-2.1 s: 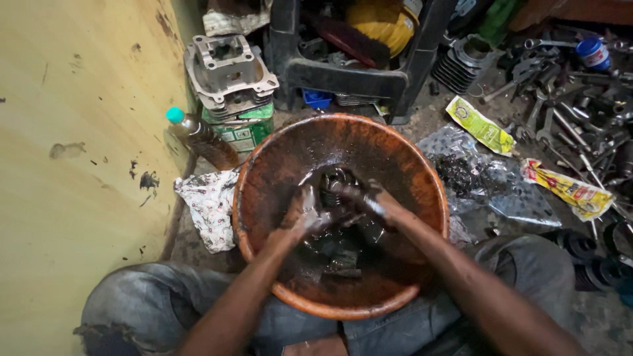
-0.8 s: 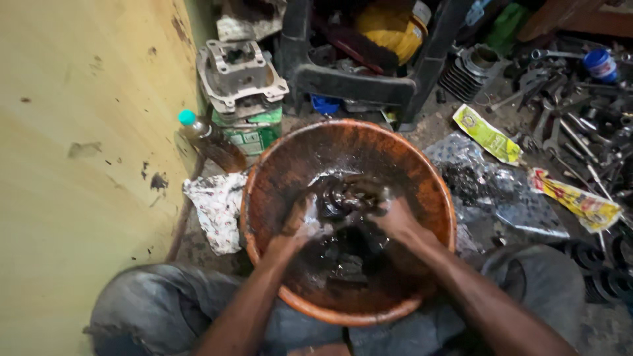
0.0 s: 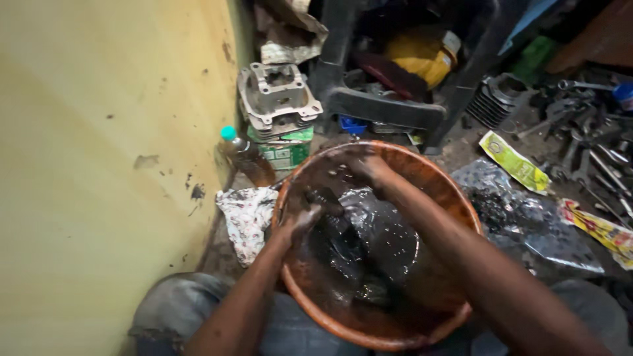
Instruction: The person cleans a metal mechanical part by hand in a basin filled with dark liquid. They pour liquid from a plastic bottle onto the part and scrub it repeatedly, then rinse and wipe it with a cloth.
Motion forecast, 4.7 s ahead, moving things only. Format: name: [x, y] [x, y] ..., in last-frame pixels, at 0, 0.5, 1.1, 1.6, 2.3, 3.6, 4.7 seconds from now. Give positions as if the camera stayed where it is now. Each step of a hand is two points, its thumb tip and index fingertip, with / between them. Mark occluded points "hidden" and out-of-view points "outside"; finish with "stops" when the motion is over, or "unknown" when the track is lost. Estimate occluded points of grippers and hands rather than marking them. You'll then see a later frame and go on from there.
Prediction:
plastic bottle with teal cap: [249, 159] [244, 166] [420, 167] [449, 164] [438, 169] [439, 175] [451, 177]
black ribbed rubber boot: [324, 203] [336, 208] [348, 214] [352, 218] [357, 223] stops
left hand: [327, 205]/[312, 172] [319, 212]/[311, 194] [348, 225]/[340, 201] [348, 236]/[333, 206] [346, 222]/[348, 215] [357, 232]/[349, 204] [342, 228]/[354, 230]
right hand: [337, 157]/[332, 159] [238, 151]/[242, 158] [428, 157]/[422, 157] [459, 156]/[454, 156] [461, 156]/[453, 160] [465, 165]/[455, 165] [472, 155]/[468, 157]

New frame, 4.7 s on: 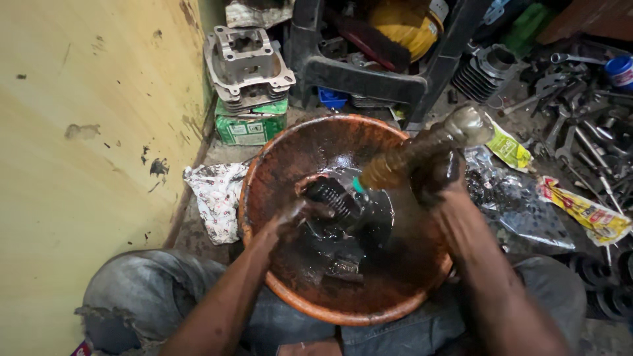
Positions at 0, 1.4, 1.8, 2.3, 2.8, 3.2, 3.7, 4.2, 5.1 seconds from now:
plastic bottle with teal cap: [423, 150] [431, 142] [425, 147] [413, 156] [421, 146] [415, 151] [400, 164] [416, 145] [432, 133]
black ribbed rubber boot: [331, 198] [322, 186] [329, 198] [329, 211] [327, 210] [328, 213] [332, 216] [330, 216] [321, 215]
left hand: [313, 202]/[327, 205] [306, 178]/[320, 186] [313, 188]/[330, 190] [328, 183]/[341, 195] [323, 184]/[340, 198] [322, 184]/[338, 197] [325, 189]/[339, 197] [325, 191]/[341, 199] [324, 188]/[336, 194]
right hand: [443, 126]/[439, 129] [445, 136]/[433, 134] [446, 134]/[434, 130] [433, 139]/[421, 136] [430, 147]/[419, 141] [426, 148]/[416, 144] [417, 152]/[406, 151] [425, 142]/[414, 142] [445, 146]/[431, 141]

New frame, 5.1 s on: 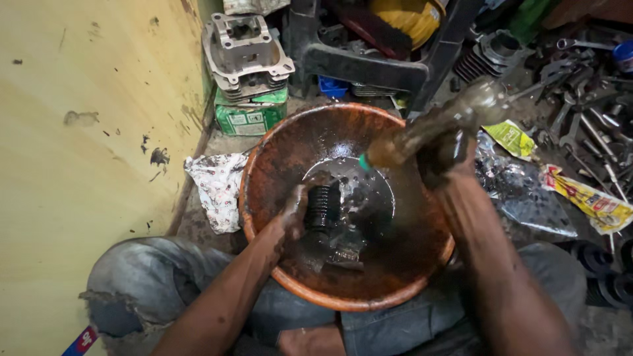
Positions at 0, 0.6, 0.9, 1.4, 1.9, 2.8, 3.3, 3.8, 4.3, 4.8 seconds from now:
plastic bottle with teal cap: [433, 125] [430, 132] [433, 132] [431, 133] [423, 139] [405, 150] [425, 138] [424, 145] [420, 144] [426, 133]
black ribbed rubber boot: [321, 207] [317, 199] [325, 204] [334, 192] [337, 194] [334, 201] [330, 190] [333, 191] [339, 193] [332, 205]
left hand: [324, 179]/[336, 186] [326, 182]/[331, 182] [330, 201]/[332, 179] [340, 217]/[335, 173] [341, 222]/[339, 179] [338, 221]/[332, 179] [335, 209]/[330, 175] [327, 209]/[334, 178] [348, 209]/[342, 179] [329, 185]/[337, 183]
right hand: [446, 137]/[433, 132] [448, 124]/[432, 122] [450, 133]/[440, 123] [449, 125]/[440, 126] [426, 124]/[425, 127] [421, 140]/[416, 141] [436, 136]/[425, 136] [439, 122]/[433, 122] [441, 127]/[419, 129] [441, 121]/[437, 123]

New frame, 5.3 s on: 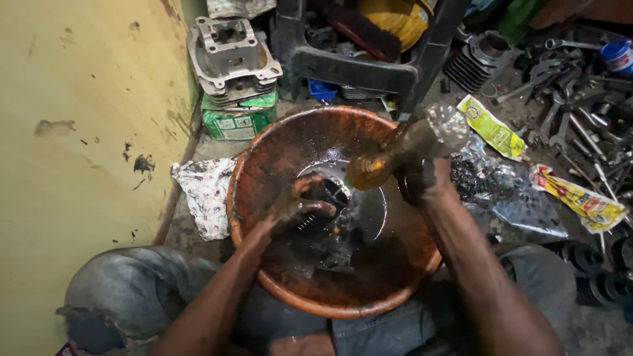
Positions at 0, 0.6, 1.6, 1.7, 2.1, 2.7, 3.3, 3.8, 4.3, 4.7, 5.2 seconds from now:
plastic bottle with teal cap: [408, 148] [397, 158] [394, 153] [392, 153] [403, 146] [384, 149] [366, 163] stops
black ribbed rubber boot: [320, 206] [323, 197] [327, 197] [331, 206] [328, 189] [321, 178] [301, 189] [299, 185] [298, 183] [310, 159] [308, 186]
left hand: [331, 215]/[327, 182] [333, 218]/[323, 173] [316, 193]/[328, 179] [314, 186]/[331, 182] [342, 211]/[332, 179] [334, 198]/[319, 158] [309, 164]/[309, 176] [310, 175]/[301, 171] [306, 175]/[300, 165] [318, 184]/[290, 149] [321, 193]/[297, 159]
right hand: [406, 137]/[406, 136] [391, 147]/[392, 146] [404, 151]/[401, 147] [402, 154]/[399, 151] [409, 142]/[411, 136] [399, 136]/[389, 135] [390, 145]/[377, 148] [386, 149]/[385, 171] [389, 147]/[386, 154] stops

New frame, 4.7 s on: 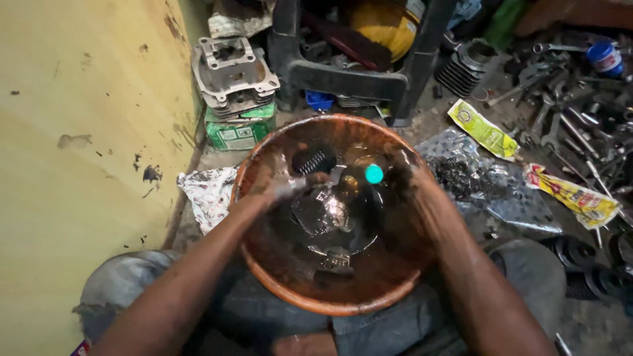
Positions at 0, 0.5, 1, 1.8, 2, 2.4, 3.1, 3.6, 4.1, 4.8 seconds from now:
plastic bottle with teal cap: [367, 165] [368, 166] [369, 164] [216, 136] [224, 138] [217, 132] stops
black ribbed rubber boot: [314, 163] [312, 188] [318, 177] [311, 181] [310, 182] [307, 184] [368, 156] [604, 200] [586, 237] hidden
left hand: [322, 186]/[294, 154] [324, 194]/[301, 163] [331, 191]/[325, 154] [312, 198]/[291, 166] [314, 203]/[293, 172] [315, 198]/[304, 165] [380, 177]/[363, 125] [340, 160]/[340, 159] [314, 174]/[313, 182] [300, 161]/[304, 168]
right hand: [388, 146]/[388, 149] [389, 148]/[386, 154] [387, 147]/[387, 155] [216, 93]/[208, 117] [220, 103]/[215, 123] [337, 170]/[337, 168] [373, 188]/[379, 163] [599, 205]/[614, 198] [586, 218]/[606, 213] [370, 140]/[381, 129]

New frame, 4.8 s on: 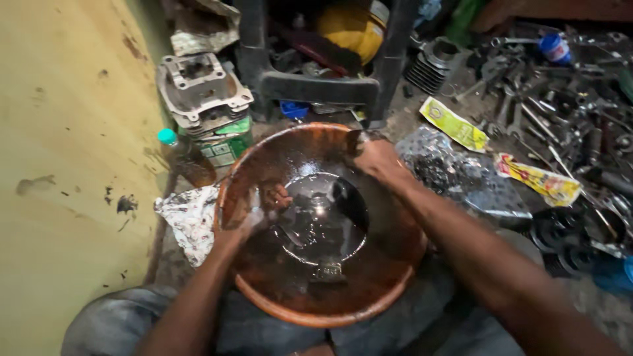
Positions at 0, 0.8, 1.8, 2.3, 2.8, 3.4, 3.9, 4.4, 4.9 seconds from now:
metal axle shaft with rubber boot: hidden [262, 148] [256, 140] [297, 133] [321, 132] [350, 169] [347, 162] [338, 155] [335, 162]
left hand: [275, 183]/[280, 190] [226, 188]/[235, 182] [217, 174]/[232, 167] [260, 161]/[258, 154] [297, 161]/[283, 163] [321, 198]/[327, 209] [286, 199]/[300, 219] [302, 205]/[314, 216] [303, 214]/[310, 229]
right hand: [343, 154]/[353, 142] [288, 137]/[290, 134] [287, 129]/[262, 112] [316, 133]/[291, 110] [342, 151]/[361, 120] [387, 110]/[379, 123] [385, 106]/[374, 123] [345, 136]/[328, 149] [329, 160]/[314, 160]

